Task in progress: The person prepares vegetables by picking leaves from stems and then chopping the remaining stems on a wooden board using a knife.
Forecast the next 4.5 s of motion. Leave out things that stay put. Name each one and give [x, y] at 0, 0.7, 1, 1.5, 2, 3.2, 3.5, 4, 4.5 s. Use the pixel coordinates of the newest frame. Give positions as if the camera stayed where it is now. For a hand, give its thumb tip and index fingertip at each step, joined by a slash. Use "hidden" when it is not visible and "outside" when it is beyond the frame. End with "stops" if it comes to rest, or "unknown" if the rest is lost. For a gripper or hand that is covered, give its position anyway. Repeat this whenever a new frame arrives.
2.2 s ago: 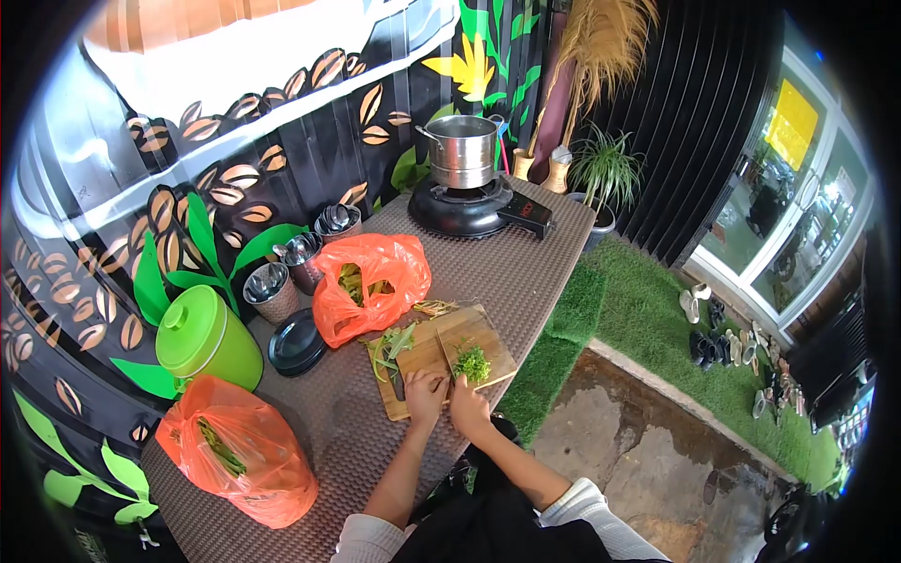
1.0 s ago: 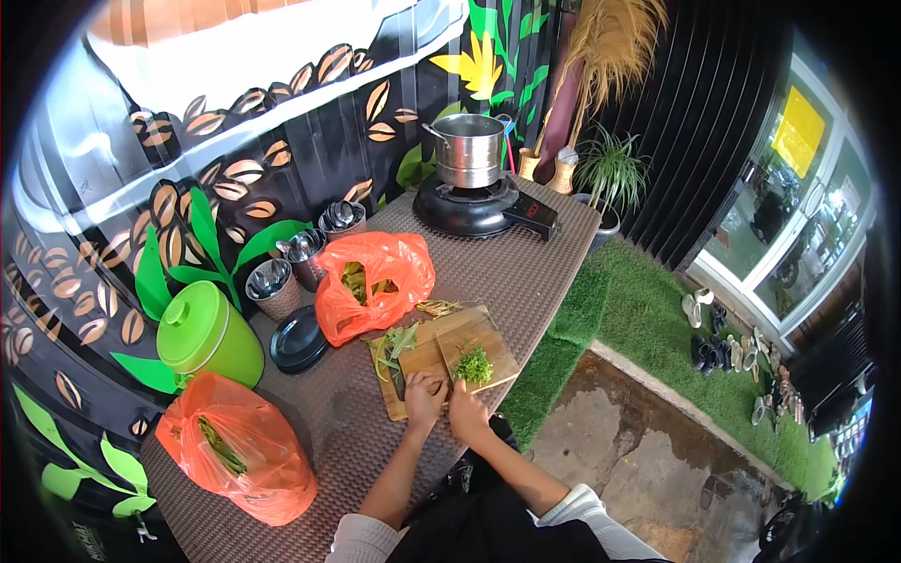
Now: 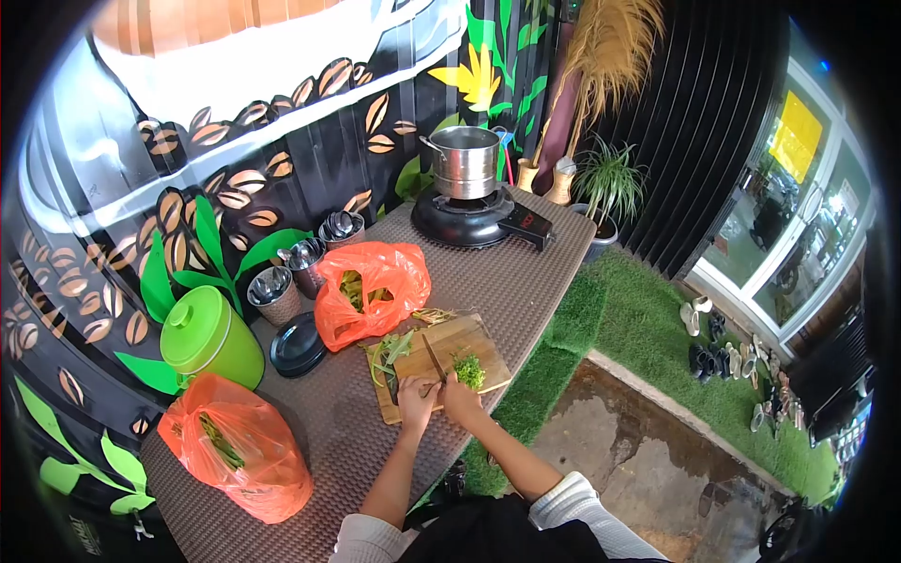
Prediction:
green vegetable stem: hidden hidden hidden hidden hidden hidden hidden [395, 344] [417, 360]
left hand: [437, 382]/[433, 380] [434, 382]/[430, 378] [434, 385]/[431, 380] [431, 386]/[429, 382] [437, 384]/[436, 380] [443, 365]/[434, 366] [393, 351]/[391, 343] [396, 342]/[391, 342] [415, 364]/[422, 356]
right hand: [446, 390]/[452, 380] [445, 401]/[452, 389] [447, 413]/[452, 402] [447, 403]/[458, 398] [446, 401]/[454, 392] [456, 388]/[467, 382] stops

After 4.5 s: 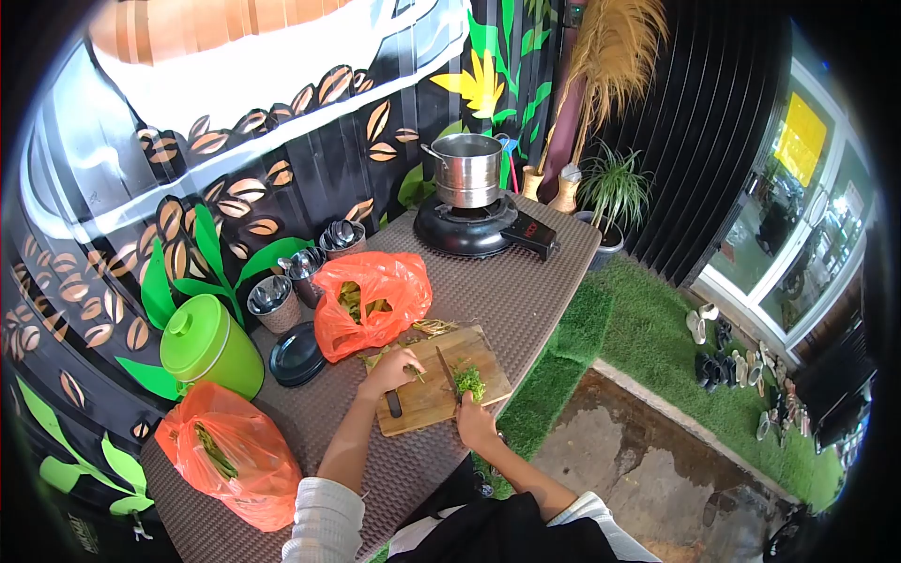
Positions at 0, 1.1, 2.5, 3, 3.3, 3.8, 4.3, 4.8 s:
green vegetable stem: [415, 373] [412, 373] [436, 396] stops
left hand: [414, 376]/[421, 369] [419, 369]/[417, 365] [445, 390]/[444, 386] stops

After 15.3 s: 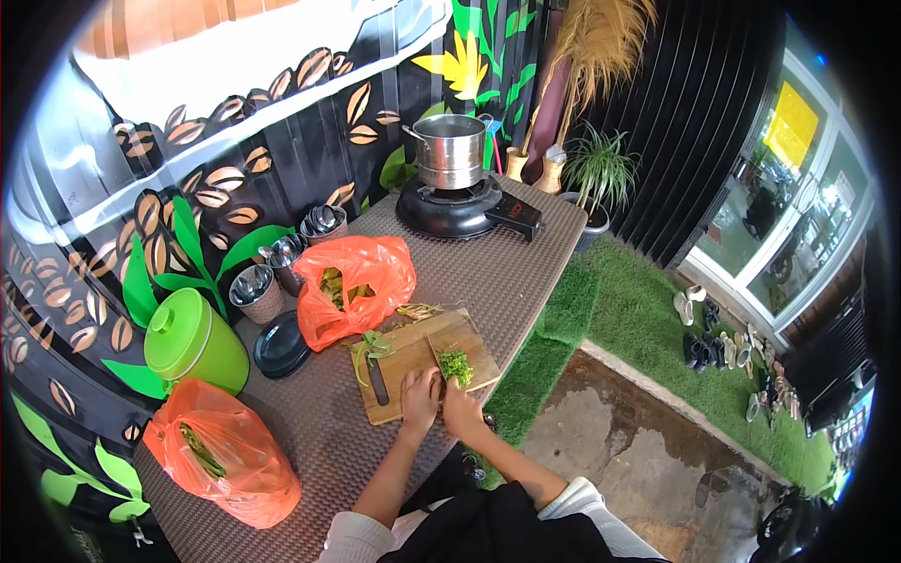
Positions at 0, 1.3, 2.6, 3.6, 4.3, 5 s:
thin green vegetable stem: hidden hidden [371, 355] [422, 374] [428, 393] [429, 395]
left hand: [439, 380]/[437, 369] [434, 380]/[433, 377] [386, 355]/[382, 350] [423, 372]/[428, 364] [432, 377]/[430, 373] [431, 376]/[429, 372]

